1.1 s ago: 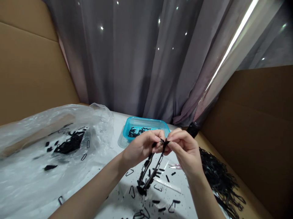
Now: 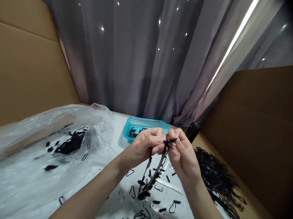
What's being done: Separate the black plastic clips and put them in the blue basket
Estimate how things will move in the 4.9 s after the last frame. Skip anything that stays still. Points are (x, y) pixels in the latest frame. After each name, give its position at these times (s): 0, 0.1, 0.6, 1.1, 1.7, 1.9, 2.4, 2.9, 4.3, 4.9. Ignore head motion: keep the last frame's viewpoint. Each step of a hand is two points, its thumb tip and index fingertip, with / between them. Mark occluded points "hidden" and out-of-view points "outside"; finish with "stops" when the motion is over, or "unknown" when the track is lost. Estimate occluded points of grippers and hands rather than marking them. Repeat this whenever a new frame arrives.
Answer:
black plastic clip strip: (159, 164) (159, 164) (151, 153) (152, 149) (155, 155) (156, 154) (158, 157) (160, 155) (159, 172) (157, 170)
left hand: (167, 139)/(154, 146) (166, 138)/(152, 145) (157, 124)/(150, 134) (162, 134)/(163, 126) (167, 142)/(164, 143) (168, 143)/(164, 144) (163, 130)/(163, 145) (168, 142)/(176, 154) (169, 145)/(166, 153) (168, 141)/(170, 152)
right hand: (175, 138)/(174, 140) (177, 137)/(176, 140) (175, 132)/(173, 133) (158, 144)/(157, 148) (166, 135)/(168, 133) (168, 133)/(170, 131) (169, 135)/(168, 134) (174, 132)/(171, 138) (170, 143)/(167, 138) (172, 139)/(169, 139)

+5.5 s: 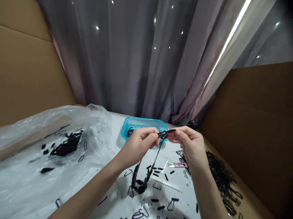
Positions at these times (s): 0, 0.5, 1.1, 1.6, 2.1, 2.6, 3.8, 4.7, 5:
black plastic clip strip: (153, 163) (146, 157) (153, 142) (150, 150) (159, 156) (143, 157) (141, 172) (145, 170) (145, 167)
small black plastic piece: (171, 131) (183, 125) hidden hidden hidden hidden hidden hidden hidden
left hand: (158, 134)/(156, 146) (147, 125)/(148, 138) (156, 128)/(158, 122) (158, 127)/(159, 121) (164, 136)/(164, 139) (160, 138)/(158, 141) (158, 141)/(160, 148) (160, 145)/(159, 152) (158, 145)/(159, 151)
right hand: (174, 129)/(170, 132) (187, 124)/(184, 127) (163, 151)/(161, 154) (157, 138)/(157, 135) (164, 133)/(167, 130) (165, 137)/(160, 134) (165, 141)/(159, 138) (164, 142)/(159, 142) (163, 144)/(159, 144)

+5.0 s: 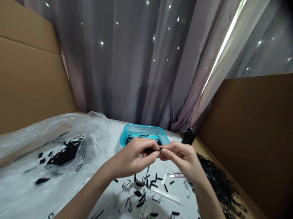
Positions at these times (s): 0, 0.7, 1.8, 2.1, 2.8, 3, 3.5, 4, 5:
black plastic clip strip: (144, 175) (147, 173) (131, 180) (130, 191) (132, 181) (136, 180) (136, 179) (135, 180) (132, 177)
long thin metal blade tool: (165, 195) (165, 195) (159, 192) (158, 192) (184, 169) (173, 161) (171, 186) (170, 184) (164, 210)
left hand: (157, 153)/(158, 159) (161, 151)/(157, 158) (143, 166)/(142, 172) (142, 175)/(138, 185) (140, 180)/(139, 187) (139, 184)/(140, 192) (138, 183)/(138, 191) (138, 183)/(138, 191) (136, 181)/(137, 190)
right hand: (162, 152)/(159, 152) (167, 145)/(164, 148) (162, 185)/(159, 188) (162, 190)/(159, 194) (160, 169)/(159, 168) (154, 166)/(152, 169) (145, 186)/(141, 179) (145, 187)/(140, 180) (143, 192)/(136, 177)

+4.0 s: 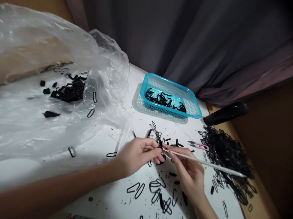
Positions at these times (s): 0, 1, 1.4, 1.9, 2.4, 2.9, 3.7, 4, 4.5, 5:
black plastic clip strip: (159, 145) (156, 142) (157, 150) (159, 147) (160, 147) (161, 144) (164, 146) (169, 145) (165, 147) (164, 148)
long thin metal blade tool: (204, 163) (192, 187) (201, 182) (212, 176) (212, 173) (225, 154) (198, 148) (208, 148) (211, 167) (209, 168)
left hand: (163, 150)/(162, 158) (162, 149)/(162, 158) (160, 157)/(160, 164) (163, 152)/(163, 161) (162, 151)/(162, 161) (164, 152)/(168, 151) (165, 155)/(167, 145) (167, 160)/(164, 159) (166, 155)/(163, 156) (165, 154)/(163, 156)
right hand: (171, 157)/(169, 151) (168, 161)/(166, 149) (171, 158)/(170, 149) (172, 161)/(171, 155) (175, 156)/(174, 151) (192, 144)/(190, 142) (178, 147)/(175, 146) (188, 143)/(186, 142) (179, 157)/(177, 154) (175, 160)/(172, 155)

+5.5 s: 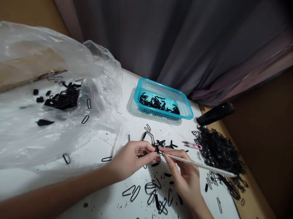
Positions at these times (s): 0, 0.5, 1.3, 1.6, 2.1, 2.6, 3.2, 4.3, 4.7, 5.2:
long thin metal blade tool: (197, 164) (193, 185) (203, 166) (199, 165) (198, 165) (199, 170) (195, 147) (203, 158) (197, 158) (196, 163)
left hand: (158, 155)/(156, 159) (158, 153)/(157, 157) (159, 153)/(157, 154) (159, 153)/(157, 155) (157, 153)/(156, 157) (157, 155)/(155, 161) (159, 155)/(161, 148) (160, 157)/(157, 156) stops
right hand: (167, 160)/(164, 155) (164, 164)/(158, 153) (171, 156)/(168, 153) (168, 159)/(164, 155) (167, 159)/(163, 154) (168, 156)/(165, 149) (174, 148)/(170, 147) (173, 153)/(170, 153) (168, 156)/(165, 155) (167, 160)/(162, 155)

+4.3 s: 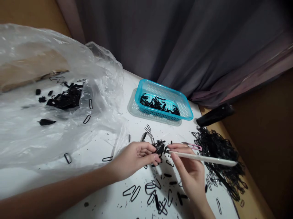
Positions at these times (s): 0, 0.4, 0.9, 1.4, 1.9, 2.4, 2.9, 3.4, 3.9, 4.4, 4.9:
black plastic clip strip: (159, 148) (158, 149) (157, 151) (157, 150) (157, 147) (152, 145) (153, 150) (154, 150) stops
long thin metal blade tool: (202, 158) (196, 158) (196, 164) (191, 187) (206, 153) (200, 151) (198, 151) (205, 168) (202, 163) (197, 155) (191, 151)
left hand: (160, 157)/(158, 157) (159, 156)/(158, 156) (159, 156)/(157, 157) (160, 156)/(158, 158) (154, 151)/(152, 154) (153, 145)/(149, 144) (157, 152)/(154, 160) (155, 152)/(155, 159) (154, 150)/(153, 156) (150, 152)/(149, 155) (156, 150)/(155, 154)
right hand: (173, 154)/(170, 153) (169, 156)/(166, 155) (167, 160)/(162, 156) (165, 161)/(159, 153) (183, 145)/(181, 145) (177, 148)/(175, 148) (174, 149)/(172, 149) (172, 156)/(169, 154) (172, 157)/(170, 155) (172, 152)/(169, 152) (170, 150)/(165, 150)

